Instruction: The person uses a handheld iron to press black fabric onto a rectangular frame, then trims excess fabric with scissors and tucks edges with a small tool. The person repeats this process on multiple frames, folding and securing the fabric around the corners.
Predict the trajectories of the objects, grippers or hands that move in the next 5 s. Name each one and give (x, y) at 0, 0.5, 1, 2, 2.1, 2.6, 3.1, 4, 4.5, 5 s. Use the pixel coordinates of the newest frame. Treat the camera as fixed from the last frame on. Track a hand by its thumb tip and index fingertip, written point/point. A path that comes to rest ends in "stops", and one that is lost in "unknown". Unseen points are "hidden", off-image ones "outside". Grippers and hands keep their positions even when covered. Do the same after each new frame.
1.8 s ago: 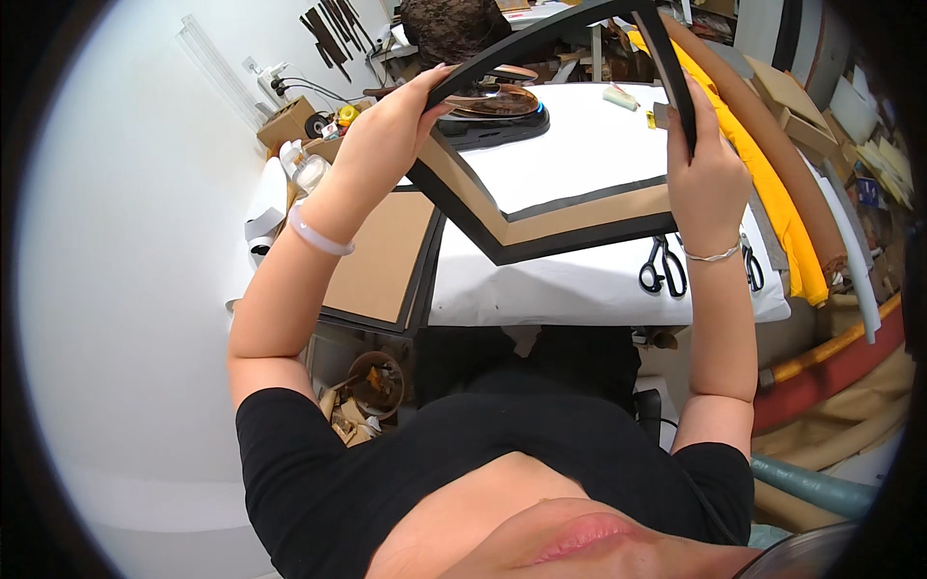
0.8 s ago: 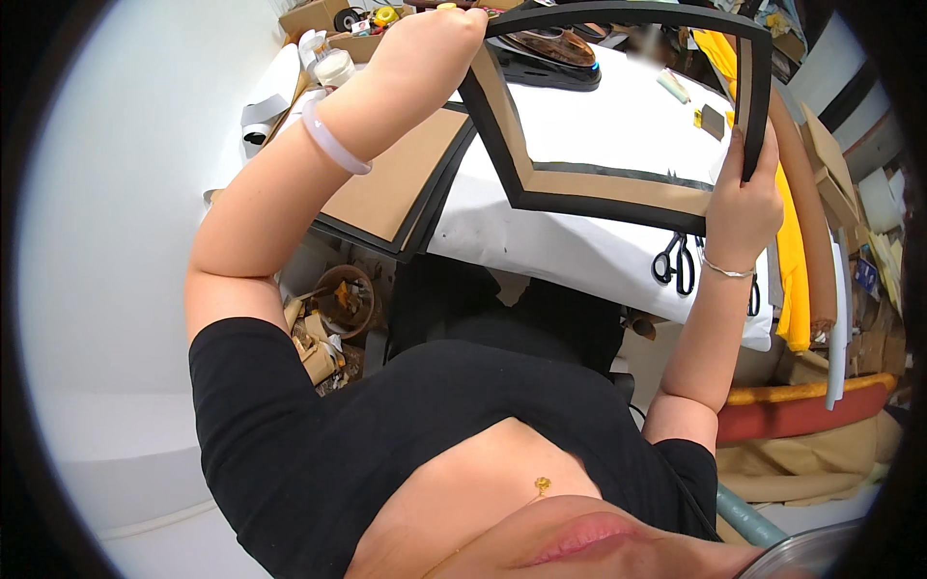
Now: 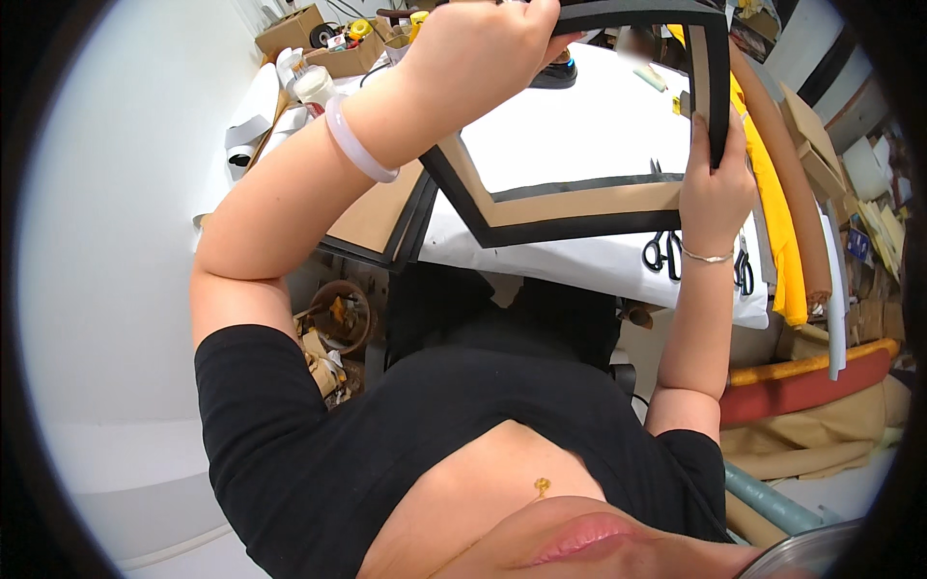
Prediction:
black fabric-covered rectangular frame: (572, 116) (559, 133) (559, 162) (578, 181) (580, 181) (610, 185) (616, 185) (592, 209) (604, 124) (522, 170)
left hand: (569, 41)/(529, 23) outside (582, 81)/outside (625, 17)/outside (626, 13)/outside (705, 47)/(728, 34) (708, 15)/outside (624, 59)/(667, 60) (440, 4)/(565, 32) (415, 24)/(443, 6)
right hand: (699, 122)/(722, 100) (651, 127)/(649, 116) (614, 140)/(610, 127) (595, 148)/(584, 129) (599, 151)/(588, 131) (603, 154)/(591, 134) (604, 155)/(592, 135) (611, 150)/(600, 132) (649, 123)/(644, 109) (650, 146)/(640, 149)

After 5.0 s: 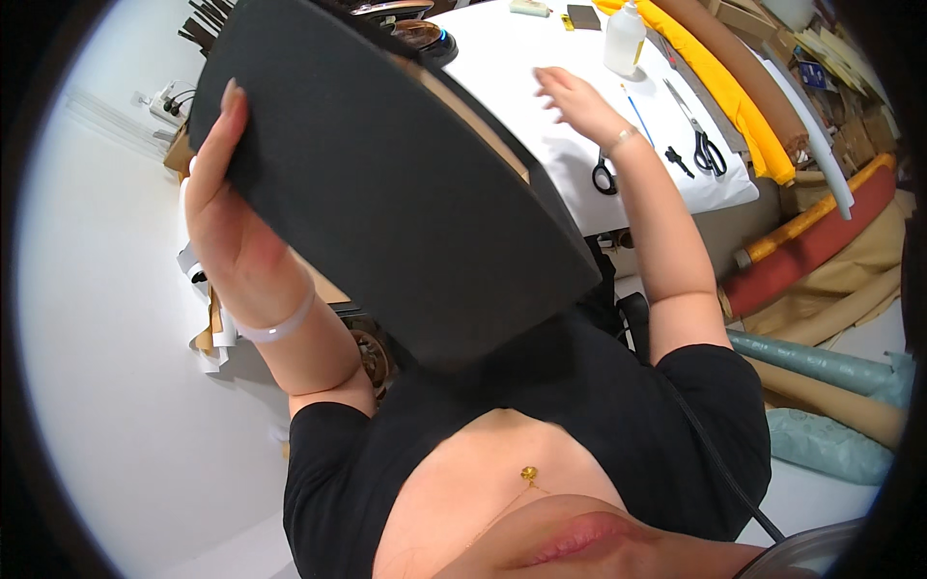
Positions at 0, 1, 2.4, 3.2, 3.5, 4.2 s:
black fabric-covered rectangular frame: (398, 181) (307, 191) (299, 237) (270, 241) (292, 177) (438, 103)
silver-bladed scissors with black handles: (698, 133) (698, 133) (499, 137) (507, 134) (647, 46) (701, 155)
left hand: (227, 121)/(241, 87) (223, 227)/(195, 186) (334, 308)/(261, 232) (327, 325)/(234, 245) (341, 232)/(293, 169) (484, 180)/(477, 143)
right hand: (537, 75)/(533, 83) (701, 158)/(714, 158) (553, 278)/(575, 183) (569, 277)/(584, 201) (620, 167)/(649, 114) (703, 188)/(723, 184)

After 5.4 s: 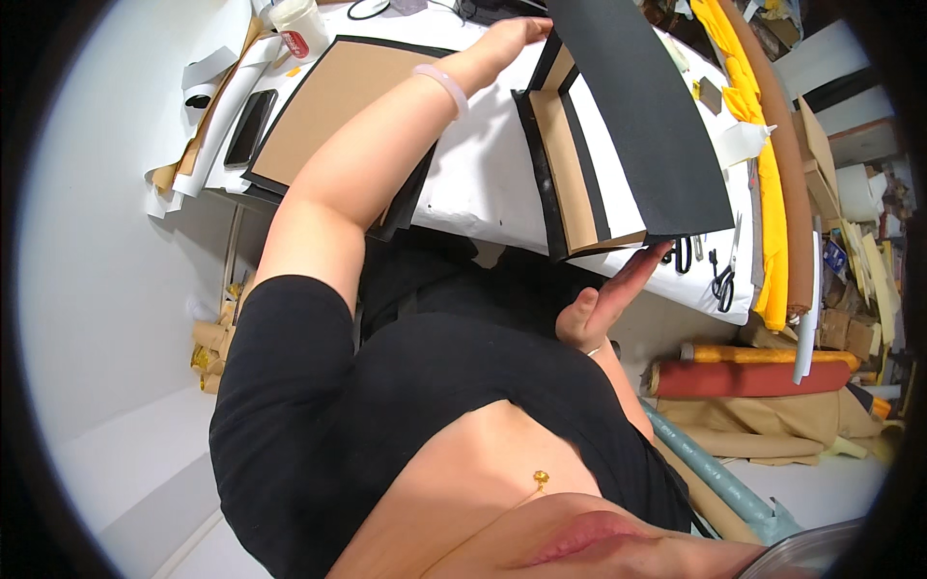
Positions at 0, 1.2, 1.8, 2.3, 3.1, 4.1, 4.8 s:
black fabric-covered rectangular frame: (616, 130) (550, 103) (561, 117) (566, 126) (589, 132) (650, 124) (659, 129)
left hand: (536, 29)/(556, 27) (443, 93)/(466, 42) (461, 92)/(490, 57) (459, 88)/(492, 55) (496, 104)/(494, 53) (590, 36)/(613, 21) (713, 123)/(730, 106)
right hand: (588, 292)/(665, 249) (638, 190)/(579, 152) (551, 121)/(527, 116) (541, 117)/(539, 96) (522, 111)/(516, 90) (711, 158)/(674, 130) (759, 181)/(745, 144)

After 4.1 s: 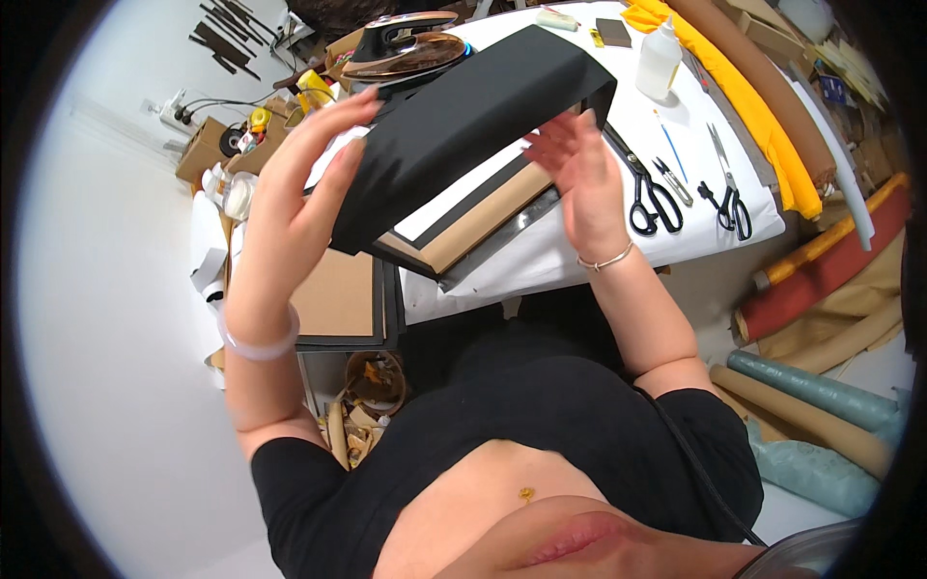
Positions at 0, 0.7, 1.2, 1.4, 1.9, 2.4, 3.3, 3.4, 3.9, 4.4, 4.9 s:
black fabric-covered rectangular frame: (471, 159) (506, 142) (506, 144) (505, 140) (512, 137) (520, 135) (514, 137) (515, 137) (512, 140) (503, 146) (486, 150)
left hand: (356, 150)/(370, 112) (562, 82)/(571, 47) (578, 60)/(582, 51) (592, 51)/(571, 54) (580, 42)/(591, 28) (577, 39)/(588, 31) (584, 23)/(586, 32) (581, 24)/(583, 33) (567, 59)/(570, 56) (580, 58)/(576, 54) (568, 56)/(573, 38)
right hand: (589, 116)/(548, 115) (665, 90)/(625, 65) (632, 96)/(630, 79) (633, 100)/(635, 84) (582, 87)/(558, 97) (573, 88)/(548, 95) (569, 89)/(545, 86) stops

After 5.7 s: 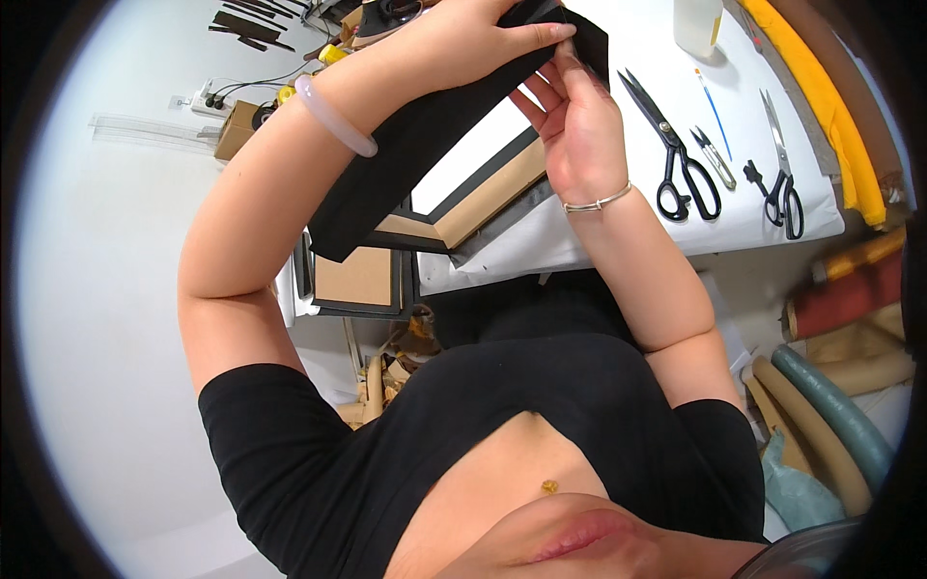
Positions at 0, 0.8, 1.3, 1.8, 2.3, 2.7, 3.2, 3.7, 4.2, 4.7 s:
black fabric-covered rectangular frame: (456, 138) (448, 134) (452, 138) (453, 141) (457, 141) (451, 153) (449, 158) (414, 174) (378, 193) (392, 186)
left hand: (557, 14)/outside (504, 61)/outside (446, 108)/(471, 45) (472, 80)/(477, 20) (522, 38)/outside (483, 66)/(489, 3) (439, 126)/(431, 47) (324, 172)/(349, 141) (321, 184)/(343, 146) (321, 176)/(345, 133)
right hand: (568, 49)/(544, 45) (567, 46)/(546, 45) (565, 46)/(548, 48) (573, 45)/(551, 46) (583, 56)/(548, 56) (566, 76)/(527, 81) (579, 89)/(561, 73) (305, 115)/(290, 63) (331, 185)/(306, 126) (339, 277)/(298, 178)

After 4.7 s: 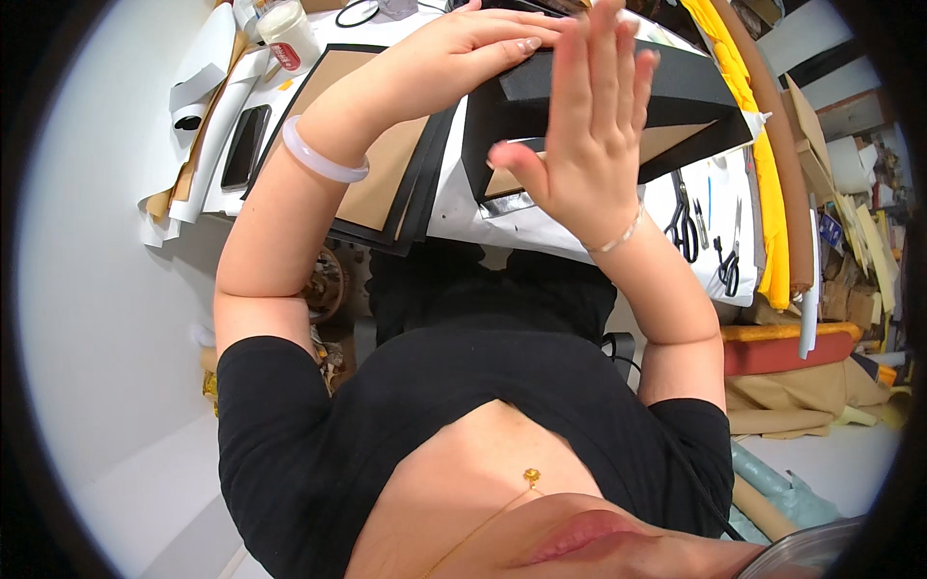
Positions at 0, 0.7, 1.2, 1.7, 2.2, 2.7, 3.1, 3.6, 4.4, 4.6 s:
black fabric-covered rectangular frame: (601, 116) (609, 115) (626, 128) (636, 139) (581, 125) (589, 127) (569, 100) (557, 102) (549, 102) (549, 103)
silver-bladed scissors with black handles: (733, 252) (733, 252) (733, 252) (735, 247) (733, 249) (732, 256) (738, 239) (522, 184) (497, 163) (499, 163)
left hand: (537, 45)/(572, 35) (536, 49)/(571, 47) (608, 92)/(639, 57) (593, 98)/(639, 54) (421, 7)/(456, 16) (441, 55)/(485, 71) (435, 24)/(464, 68) (414, 46)/(451, 79) (431, 60)/(448, 91) (431, 60)/(447, 93)
right hand: (488, 161)/(562, 30) (489, 255)/(519, 179) (737, 234)/(764, 227) (730, 265)/(740, 262) (719, 267)/(727, 272) (731, 269)/(728, 276) (711, 282)/(714, 261) (519, 264)/(549, 235) (499, 243)/(528, 214) (501, 239)/(529, 213)

